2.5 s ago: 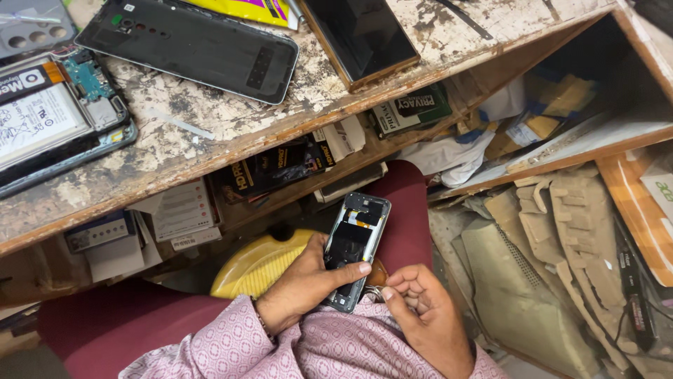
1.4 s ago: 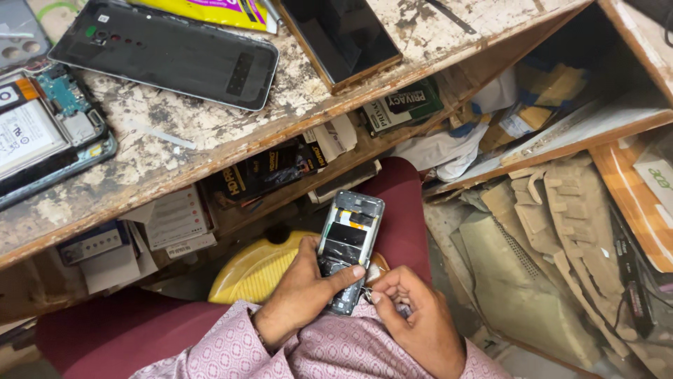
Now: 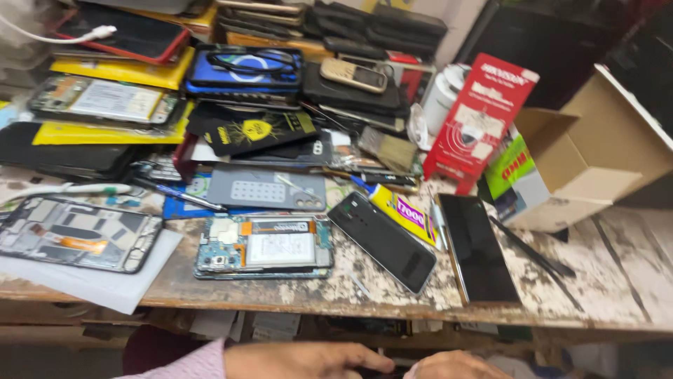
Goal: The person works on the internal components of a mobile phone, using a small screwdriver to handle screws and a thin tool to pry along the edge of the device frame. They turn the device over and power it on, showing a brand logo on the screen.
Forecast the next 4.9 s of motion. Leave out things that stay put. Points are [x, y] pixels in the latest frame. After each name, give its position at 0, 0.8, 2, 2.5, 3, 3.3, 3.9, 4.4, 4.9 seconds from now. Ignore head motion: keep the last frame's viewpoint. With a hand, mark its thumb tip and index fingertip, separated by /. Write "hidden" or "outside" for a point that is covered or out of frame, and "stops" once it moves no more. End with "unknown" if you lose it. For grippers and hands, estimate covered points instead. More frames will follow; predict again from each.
black smartphone with exposed internals: [381, 371] [295, 283] [333, 259] [339, 261] [337, 261] [337, 263] [336, 267] stops
left hand: [348, 376]/[384, 371] [282, 290]/[268, 252] [304, 300]/[271, 226] [322, 306]/[275, 232] [323, 311]/[280, 233] [325, 313]/[282, 231] [328, 317]/[289, 232] stops
right hand: [432, 375]/[419, 358] [336, 329]/[336, 302] [385, 286]/[396, 250] [386, 287]/[394, 256] [383, 287]/[390, 258] [382, 289]/[390, 260] [378, 296]/[387, 268] stops

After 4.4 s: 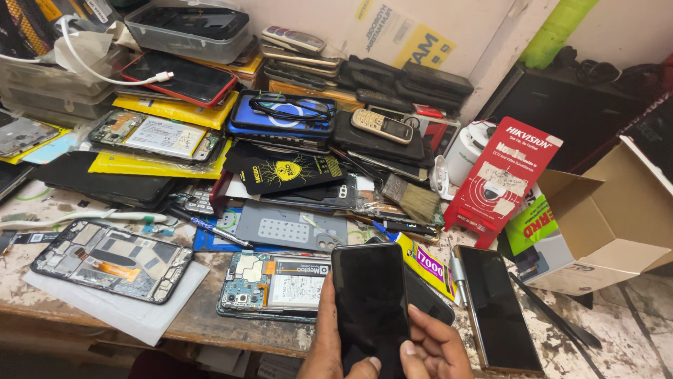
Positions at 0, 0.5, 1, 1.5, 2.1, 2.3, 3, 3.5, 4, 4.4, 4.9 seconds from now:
black smartphone with exposed internals: [371, 310] [369, 309] [370, 309] [369, 310] [333, 306] [300, 318] [320, 332] [310, 333] [293, 352] [299, 348] [251, 317]
phone back cover with black inner side: [421, 293] [421, 293] [421, 293] [421, 293] [421, 293] [421, 293] [405, 262] [384, 262] [374, 274] [389, 270] [396, 287]
left hand: [365, 359]/[334, 270] [363, 360]/[332, 270] [366, 361]/[331, 272] [365, 362]/[330, 272] [364, 344]/[333, 271] [303, 331]/[342, 283] [306, 328]/[316, 290] [295, 336]/[305, 297] [277, 350]/[291, 318] [281, 348]/[299, 314] [302, 323]/[307, 303]
right hand: [407, 344]/[417, 316] [407, 344]/[416, 315] [407, 344]/[417, 315] [408, 344]/[418, 315] [400, 351]/[416, 323] [397, 358]/[407, 320] [441, 287]/[448, 281] [398, 297]/[405, 293] [379, 316]/[385, 300] [388, 309]/[396, 299] [357, 332]/[364, 323]

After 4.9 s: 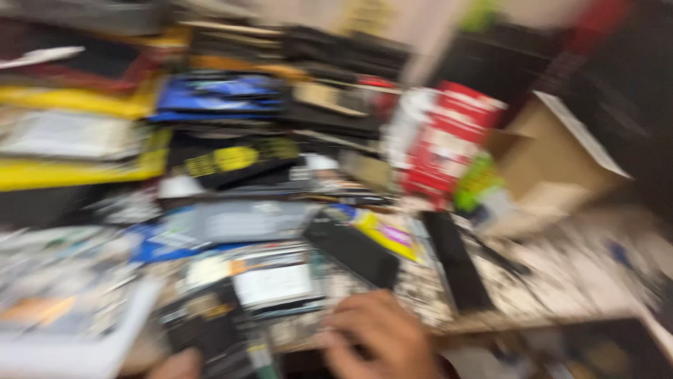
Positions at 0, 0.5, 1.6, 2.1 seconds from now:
black smartphone with exposed internals: [216, 335] hidden [304, 329] [281, 313]
left hand: [273, 331]/[276, 309] [256, 329]/[241, 308] [300, 349]/[298, 299] [277, 325]/[228, 264]
right hand: [331, 333]/[337, 323] [315, 370]/[303, 369] [345, 87]/[353, 71] [350, 258]/[343, 219]

